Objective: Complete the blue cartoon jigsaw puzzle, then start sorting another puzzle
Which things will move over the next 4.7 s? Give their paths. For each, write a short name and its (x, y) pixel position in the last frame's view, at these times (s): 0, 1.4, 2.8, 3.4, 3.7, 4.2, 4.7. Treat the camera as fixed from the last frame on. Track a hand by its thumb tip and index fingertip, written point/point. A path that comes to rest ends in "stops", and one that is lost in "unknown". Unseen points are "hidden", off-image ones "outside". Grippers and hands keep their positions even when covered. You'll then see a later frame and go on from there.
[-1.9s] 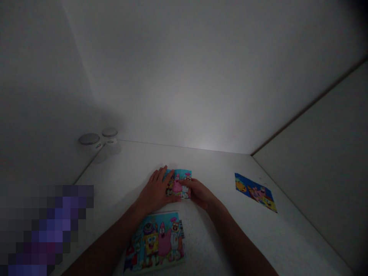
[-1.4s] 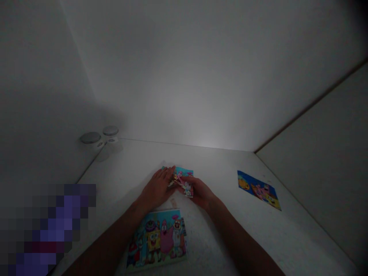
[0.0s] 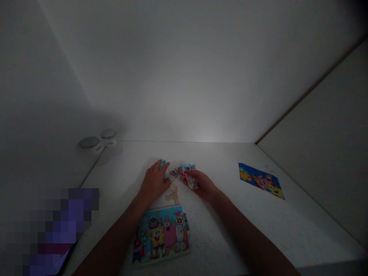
turquoise cartoon jigsaw puzzle pieces: (177, 175) (174, 179) (169, 180) (176, 181) (168, 180) (168, 176) (172, 177)
turquoise cartoon picture card: (162, 235) (162, 235) (162, 235) (162, 235) (162, 235) (167, 204) (170, 205)
left hand: (166, 178)/(168, 163) (168, 175)/(168, 168) (168, 169)/(170, 168) (164, 175)/(168, 172) (159, 189)/(158, 172) (166, 185)/(161, 180) (166, 175)/(165, 177)
right hand: (185, 173)/(182, 171) (179, 176)/(177, 174) (173, 183)/(176, 180) (184, 167)/(182, 172) (185, 201)/(181, 173) (176, 182)/(176, 176) (180, 171)/(184, 178)

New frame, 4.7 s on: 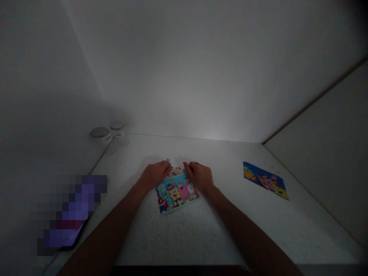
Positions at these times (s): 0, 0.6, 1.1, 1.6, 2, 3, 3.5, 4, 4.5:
turquoise cartoon picture card: (177, 192) (165, 213) (158, 215) (150, 239) (151, 243) (133, 212) (125, 225) (118, 222) (118, 222)
left hand: (171, 168)/(169, 170) (167, 167)/(169, 165) (157, 178)/(161, 171) (146, 248)/(152, 225) (144, 253)/(147, 229) (122, 227)/(127, 231) (119, 254)/(127, 232) (178, 192)/(177, 185) (181, 188)/(180, 193)
right hand: (184, 165)/(188, 172) (178, 238)/(167, 218) (171, 233)/(162, 210) (169, 251)/(163, 221) (167, 223)/(167, 198) (167, 247)/(164, 219) (175, 213)/(169, 197) (185, 185)/(177, 182) (186, 191)/(182, 188)

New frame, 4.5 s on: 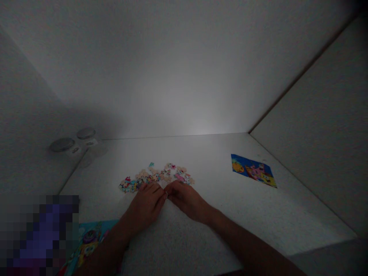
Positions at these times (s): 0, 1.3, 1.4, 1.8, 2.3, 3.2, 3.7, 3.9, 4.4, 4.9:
turquoise cartoon jigsaw puzzle pieces: (158, 177) (161, 176) (161, 177) (155, 177) (148, 179) (157, 177) (146, 179) stops
left hand: (165, 196)/(165, 201) (152, 181)/(155, 175) (152, 180)/(155, 175) (135, 175)/(145, 166) (141, 196)/(140, 181) (138, 169)/(144, 165) (134, 190)/(134, 182) (138, 195)/(139, 190) (145, 189)/(145, 181) (130, 179)/(135, 172)
right hand: (171, 198)/(166, 196) (181, 175)/(177, 175) (180, 176)/(175, 175) (167, 189)/(168, 168) (162, 175)/(164, 173) (172, 160)/(169, 168) (154, 174)/(153, 165) (152, 172)/(151, 169) (163, 175)/(159, 170) (163, 170)/(158, 170)

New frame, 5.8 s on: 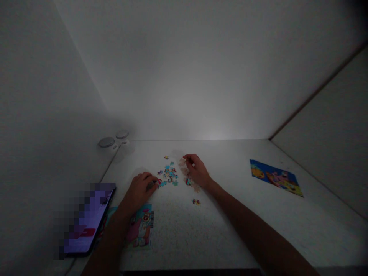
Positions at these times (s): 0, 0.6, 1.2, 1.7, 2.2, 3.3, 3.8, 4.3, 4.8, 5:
turquoise cartoon jigsaw puzzle pieces: (173, 175) (173, 176) (175, 176) (177, 176) (179, 176) (176, 177) (180, 174) (178, 174) (183, 175) (188, 176)
left hand: (157, 185)/(158, 183) (160, 188)/(161, 185) (157, 190)/(157, 183) (151, 181)/(157, 173) (152, 180)/(156, 178) (146, 185)/(147, 178) (159, 180)/(162, 179) (158, 182)/(159, 184) (171, 186)/(174, 183) (190, 186)/(191, 176)
right hand: (188, 162)/(182, 159) (185, 172)/(183, 169) (188, 164)/(191, 165) (194, 163)/(189, 164) (195, 161)/(193, 158) (201, 177)/(195, 171) (204, 181)/(202, 178) (193, 181)/(192, 175) (201, 169)/(196, 169) (203, 172)/(199, 171)

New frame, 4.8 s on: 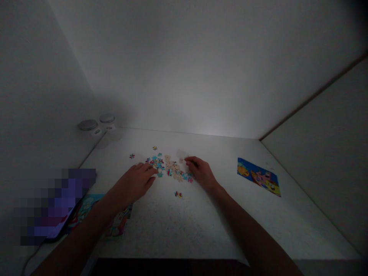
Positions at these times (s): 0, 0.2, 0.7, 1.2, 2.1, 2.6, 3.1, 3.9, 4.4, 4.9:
turquoise cartoon jigsaw puzzle pieces: (168, 167) (174, 169) (174, 166) (164, 164) (166, 164) (162, 162) (164, 157) (158, 155) stops
left hand: (154, 177)/(159, 175) (174, 178)/(177, 169) (178, 167)/(179, 168) (175, 163)/(179, 161) (134, 146)/(140, 143) (162, 173)/(156, 151) (156, 156)/(159, 153) (158, 165)/(161, 159) (160, 163)/(163, 164) (157, 167)/(161, 167)
right hand: (188, 163)/(184, 162) (190, 166)/(186, 164) (186, 184)/(186, 161) (184, 166)/(182, 167) (189, 191)/(191, 161) (167, 176)/(169, 155) (176, 158)/(172, 154) (167, 163)/(165, 162) (166, 167)/(166, 161) (168, 170)/(169, 170)

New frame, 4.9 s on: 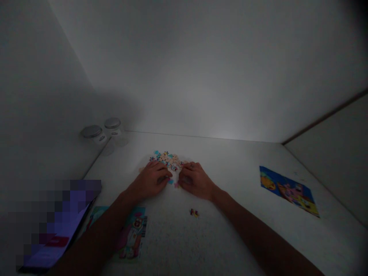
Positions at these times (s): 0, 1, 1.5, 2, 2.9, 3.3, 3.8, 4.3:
turquoise cartoon jigsaw puzzle pieces: (170, 165) (174, 168) (177, 169) stops
left hand: (168, 179)/(172, 178) (166, 168)/(169, 163) (166, 168)/(169, 161) (160, 165)/(166, 160) (161, 167)/(167, 163) (166, 170)/(169, 167) (165, 162)/(167, 162) (164, 158)/(164, 158)
right hand: (180, 182)/(181, 181) (190, 186)/(193, 189) (197, 173)/(191, 167) (200, 178)/(199, 172) (205, 175)/(202, 177) (184, 168)/(181, 163) (188, 168)/(185, 164) (195, 161)/(195, 165)

